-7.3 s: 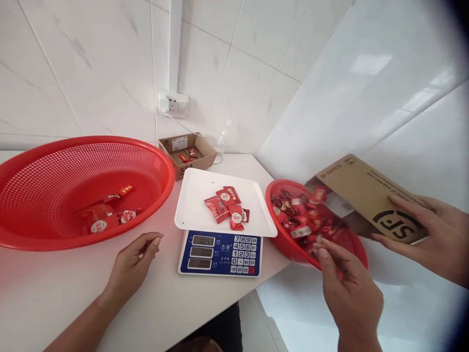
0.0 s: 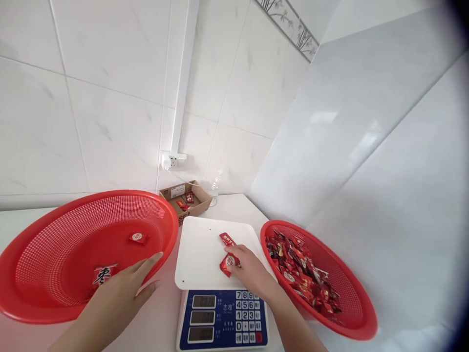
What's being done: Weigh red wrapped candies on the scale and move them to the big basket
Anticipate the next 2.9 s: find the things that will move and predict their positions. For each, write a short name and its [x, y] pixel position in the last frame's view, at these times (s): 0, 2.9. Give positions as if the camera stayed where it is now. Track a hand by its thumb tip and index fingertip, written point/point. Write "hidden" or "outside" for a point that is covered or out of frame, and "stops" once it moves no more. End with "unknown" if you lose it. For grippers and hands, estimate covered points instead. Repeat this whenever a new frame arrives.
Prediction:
right hand: [233, 265]/[224, 249] [299, 240]/[298, 246]

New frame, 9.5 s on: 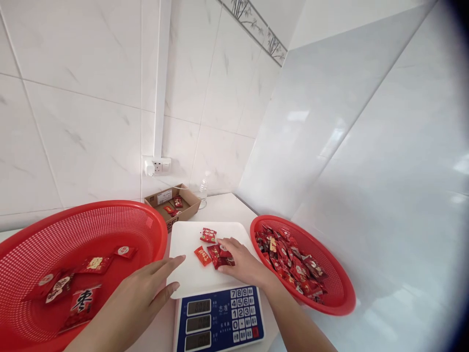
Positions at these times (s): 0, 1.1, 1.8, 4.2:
red and white wrapped candy: [227, 257] hidden [231, 247] [231, 247]
left hand: [171, 279]/[182, 258] [173, 280]/[184, 257] [189, 285]/[195, 281] [138, 350]/[143, 320]
right hand: [220, 270]/[217, 238] [203, 251]/[201, 243] [286, 274]/[284, 269] [296, 262]/[294, 259]

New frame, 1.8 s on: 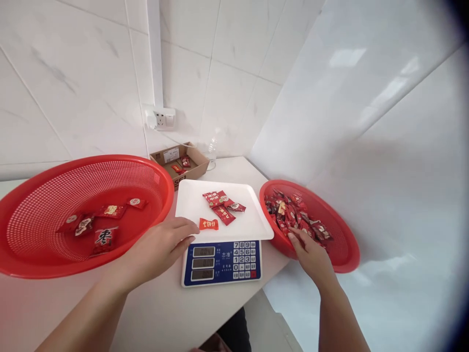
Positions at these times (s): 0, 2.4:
left hand: [192, 235]/[199, 232] [149, 278]/[152, 257]
right hand: [290, 233]/[288, 229] [304, 224]/[301, 221]

